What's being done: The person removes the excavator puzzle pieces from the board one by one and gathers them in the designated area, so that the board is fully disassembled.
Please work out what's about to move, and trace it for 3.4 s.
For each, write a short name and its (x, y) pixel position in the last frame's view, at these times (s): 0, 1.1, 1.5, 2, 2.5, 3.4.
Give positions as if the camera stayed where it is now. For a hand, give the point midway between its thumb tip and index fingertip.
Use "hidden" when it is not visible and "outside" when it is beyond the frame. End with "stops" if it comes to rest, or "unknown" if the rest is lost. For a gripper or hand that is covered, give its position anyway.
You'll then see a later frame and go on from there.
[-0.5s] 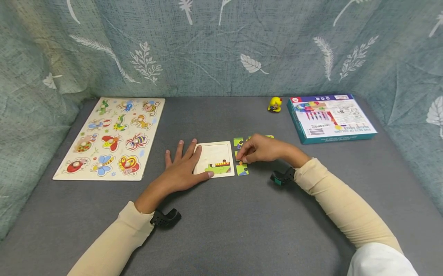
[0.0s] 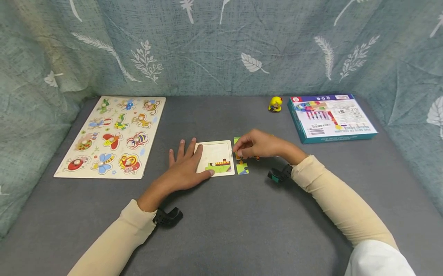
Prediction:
right hand: (227, 153) (213, 150) (211, 151) (209, 153) (207, 153) (206, 158)

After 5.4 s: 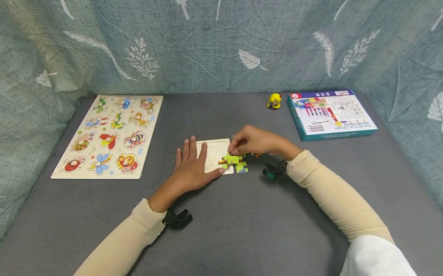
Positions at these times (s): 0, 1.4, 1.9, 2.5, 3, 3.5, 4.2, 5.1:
green jigsaw edge piece: (233, 159) (256, 165) stops
right hand: (223, 152) (246, 159) (247, 157) (247, 157) (246, 154) (240, 148) (223, 148) (215, 151)

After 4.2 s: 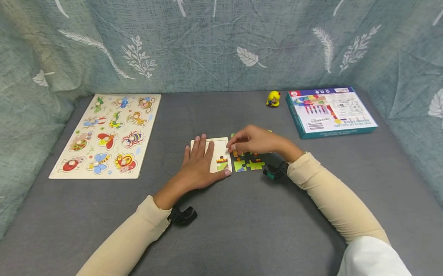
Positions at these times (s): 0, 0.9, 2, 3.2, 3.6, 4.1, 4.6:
green and orange jigsaw corner piece: (222, 163) (222, 163) (222, 163) (222, 164) (225, 160) (238, 156) (250, 153)
right hand: (222, 147) (214, 150) (212, 153) (212, 159) (215, 155) (225, 150) (238, 146)

